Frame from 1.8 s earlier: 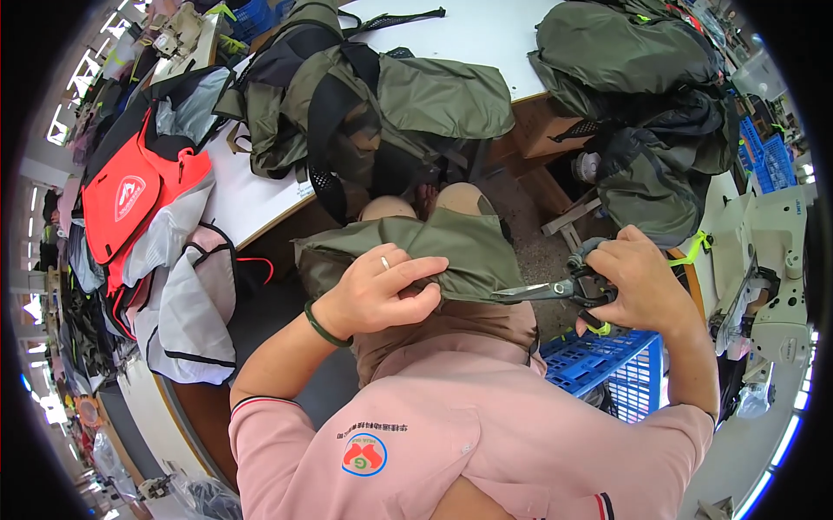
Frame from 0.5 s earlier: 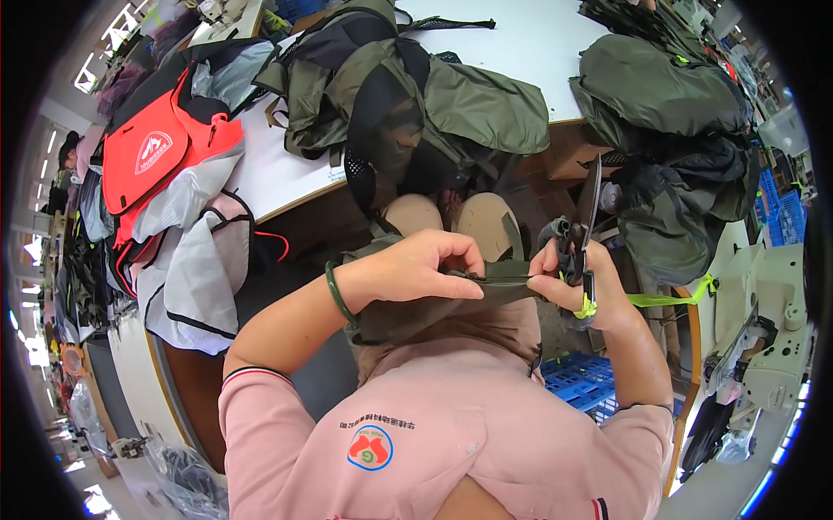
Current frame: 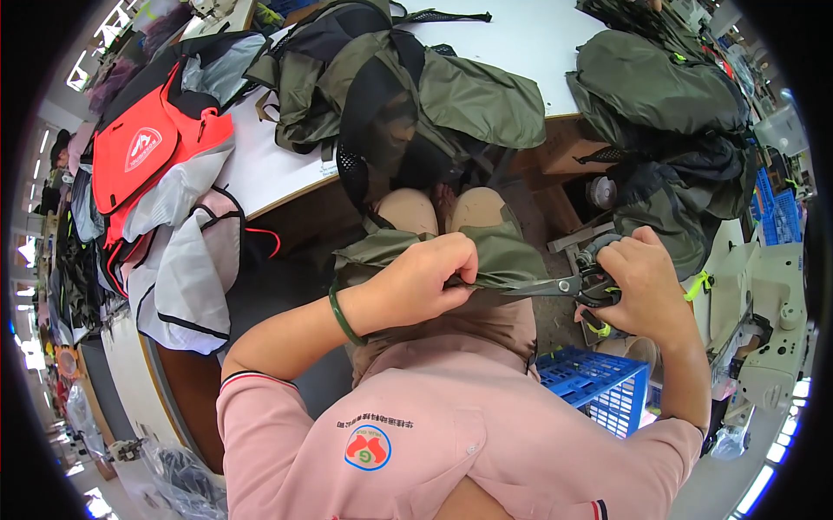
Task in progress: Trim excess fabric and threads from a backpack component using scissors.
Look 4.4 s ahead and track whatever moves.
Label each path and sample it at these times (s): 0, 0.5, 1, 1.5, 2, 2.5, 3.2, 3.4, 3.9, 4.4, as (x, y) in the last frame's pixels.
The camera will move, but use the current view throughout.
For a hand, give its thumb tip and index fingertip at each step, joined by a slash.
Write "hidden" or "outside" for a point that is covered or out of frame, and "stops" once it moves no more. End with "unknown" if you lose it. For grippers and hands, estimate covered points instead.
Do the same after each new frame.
large metal scissors: (570, 286) (565, 288) (559, 287) (545, 271) (566, 274) (556, 279) (551, 267) (563, 272) (571, 281) (555, 290)
olive green fabric backpack panel: (449, 260) (451, 253) (448, 252) (442, 291) (445, 289) (444, 291) (447, 285) (447, 275) (458, 284) (458, 256)
left hand: (462, 290)/(460, 277) (461, 292)/(466, 285) (464, 291)/(469, 284) (481, 298)/(475, 278) (489, 292)/(479, 276) (489, 298)/(479, 282) (439, 264)/(440, 252) (432, 257)/(432, 254) (444, 287)/(448, 278) (431, 282)/(442, 289)
right hand: (587, 310)/(609, 271) (587, 313)/(607, 280) (581, 309)/(603, 280) (527, 304)/(544, 289) (587, 305)/(602, 264) (578, 303)/(597, 276) (542, 299)/(558, 280) (549, 296)/(566, 279) (561, 302)/(570, 281) (561, 313)/(589, 283)

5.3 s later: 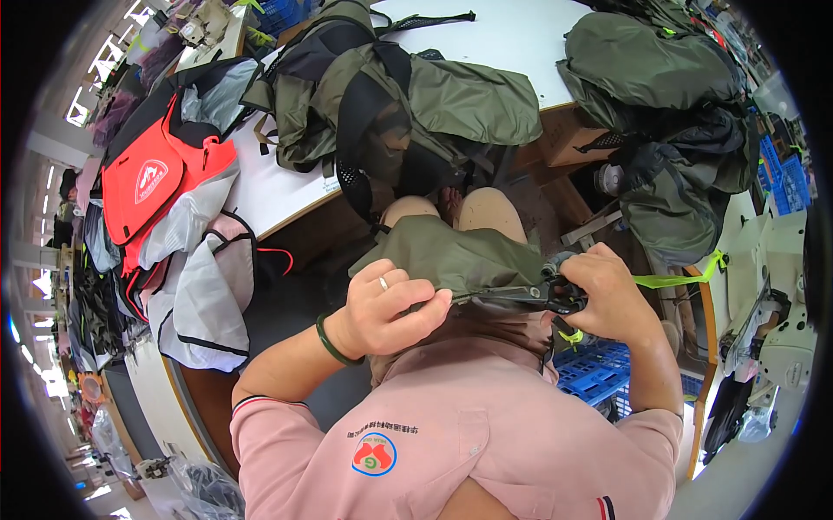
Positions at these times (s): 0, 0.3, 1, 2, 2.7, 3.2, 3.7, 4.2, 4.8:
large metal scissors: (544, 292) (545, 292) (554, 228) (548, 286) (548, 269) (556, 262) (539, 284) (529, 280) (524, 280)
olive green fabric backpack panel: (453, 260) (453, 259) (448, 292) (459, 299) (462, 306) (463, 292) (462, 285) (452, 304) (449, 303)
left hand: (436, 294)/(448, 300) (437, 295)/(444, 302) (454, 294)/(461, 274) (446, 296)/(460, 278) (459, 303)/(441, 268) (455, 292)/(431, 284) (442, 289)/(436, 298) (464, 301)/(456, 282) (466, 296)/(464, 277)
right hand: (554, 317)/(576, 289) (553, 320)/(575, 290) (513, 280)/(519, 262) (554, 320)/(577, 292) (514, 302)/(530, 274) (530, 286)/(547, 265) (555, 298)/(570, 266) (538, 298)/(557, 266) (531, 312)/(554, 279)

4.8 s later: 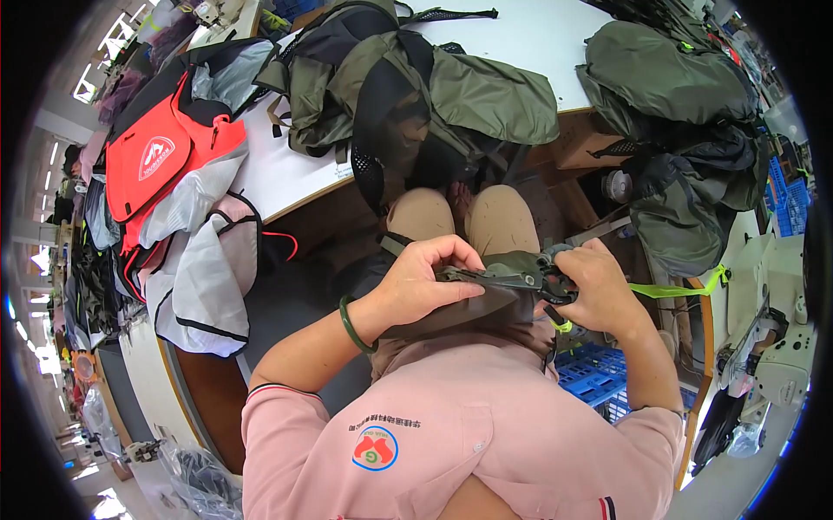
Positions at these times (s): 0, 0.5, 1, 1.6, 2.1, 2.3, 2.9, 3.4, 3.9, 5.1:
large metal scissors: (536, 281) (530, 281) (543, 278) (666, 290) (726, 431) (731, 464) (597, 84) (608, 129) (550, 258) (582, 64)
olive green fabric backpack panel: (462, 299) (461, 301) (476, 284) (516, 278) (620, 420) (638, 451) hidden hidden hidden hidden
olive green fabric backpack panel with straps: (484, 99) (484, 99) (484, 99) (484, 99) (479, 94) (487, 92) (341, 144) (394, 161) (462, 230) (483, 200)
left hand: (480, 293)/(479, 274) (483, 297)/(483, 275) (468, 285)/(451, 286) (459, 205)/(443, 160) (398, 60)/(382, 41) (398, 47)/(394, 38) (130, 75)/(115, 99) (230, 156)/(204, 181) (408, 228)/(405, 220) (401, 133)/(406, 121)
right hand: (541, 313)/(565, 282) (536, 311)/(563, 279) (520, 302)/(545, 281) (660, 288)/(651, 283) unknown

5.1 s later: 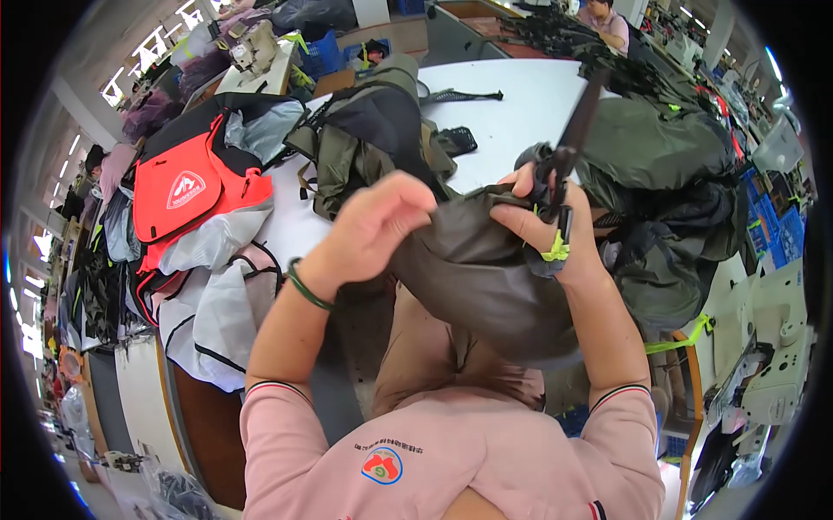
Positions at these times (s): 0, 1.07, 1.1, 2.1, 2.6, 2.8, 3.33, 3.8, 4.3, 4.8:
large metal scissors: (562, 162) (534, 324) (533, 324) (527, 325) (530, 336) (519, 338) (513, 340) (512, 342) (506, 358) (492, 326)
olive green fabric backpack panel with straps: (482, 273) (439, 313) (439, 313) (444, 330) (443, 335) (444, 340) (441, 341) (440, 340) (438, 327) (434, 330)
left hand: (422, 219)/(427, 210) (450, 326)/(454, 324) (450, 326)/(454, 324) (428, 320)/(429, 308) (453, 354)/(444, 335) (456, 356)/(446, 342) (457, 353)/(445, 342) (454, 356)/(442, 344) (439, 341)/(427, 342) (452, 345)/(437, 340)
right hand: (496, 221)/(520, 197) (549, 334)/(562, 305) (548, 333)/(562, 306) (520, 353)/(520, 333) (528, 364)/(525, 343) (526, 365)/(540, 334) (525, 365)/(545, 335) (520, 371)/(544, 344) (497, 375)/(511, 360) (472, 350)/(483, 325)

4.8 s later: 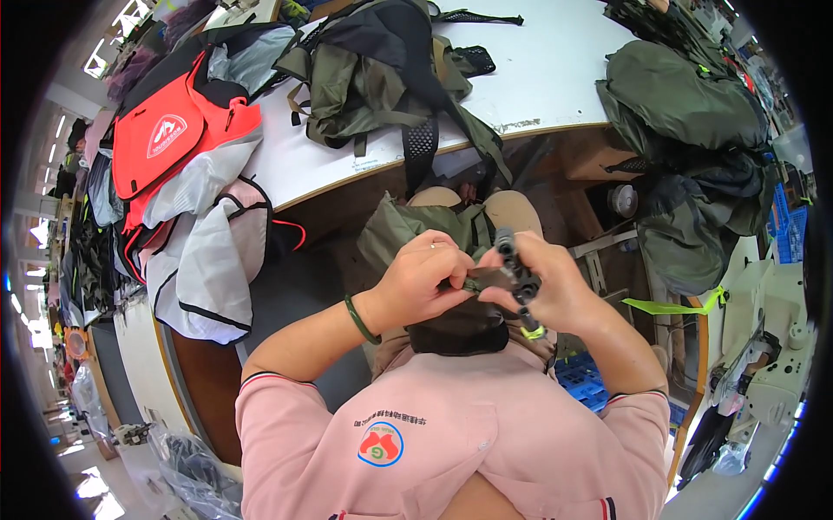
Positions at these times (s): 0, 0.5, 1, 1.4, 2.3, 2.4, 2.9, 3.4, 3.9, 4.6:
large metal scissors: (515, 270) (560, 263) (529, 288) (538, 296) (542, 284) (527, 278) (552, 240) (536, 259) (546, 254) (547, 253)
olive green fabric backpack panel with straps: (449, 273) (453, 278) (462, 278) (461, 276) (458, 281) (459, 289) (463, 295) (464, 294) (470, 293) (471, 291)
left hand: (467, 289)/(451, 284) (464, 284)/(451, 273) (416, 277)/(418, 269) (414, 285)/(419, 288) (426, 292)/(432, 293) (435, 292)/(442, 283) (441, 290)/(445, 271) (439, 274)/(453, 261) (450, 271)/(464, 259) (450, 270)/(463, 258)
right hand: (492, 297)/(506, 269) (511, 303)/(540, 271) (514, 308)/(526, 285) (531, 317)/(543, 295) (519, 322)/(541, 287) (495, 317)/(514, 278) (513, 287)/(523, 270) (542, 273)/(568, 241) (569, 245)/(591, 235) (570, 245)/(590, 235)

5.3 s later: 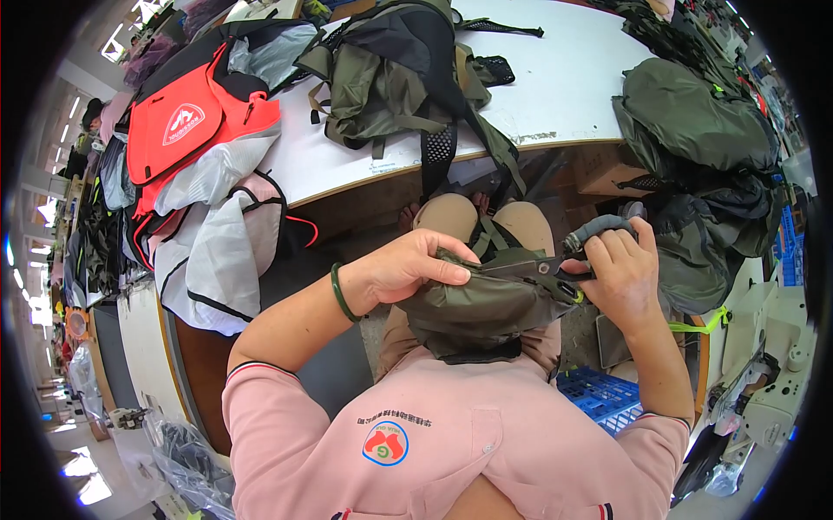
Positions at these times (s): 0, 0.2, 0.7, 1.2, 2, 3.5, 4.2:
right hand: (571, 260)/(592, 251) (572, 260)/(593, 254) (543, 287)/(567, 251) (564, 264)/(578, 250) (559, 267)/(575, 253) (569, 267)/(586, 245) (572, 262)/(587, 242)

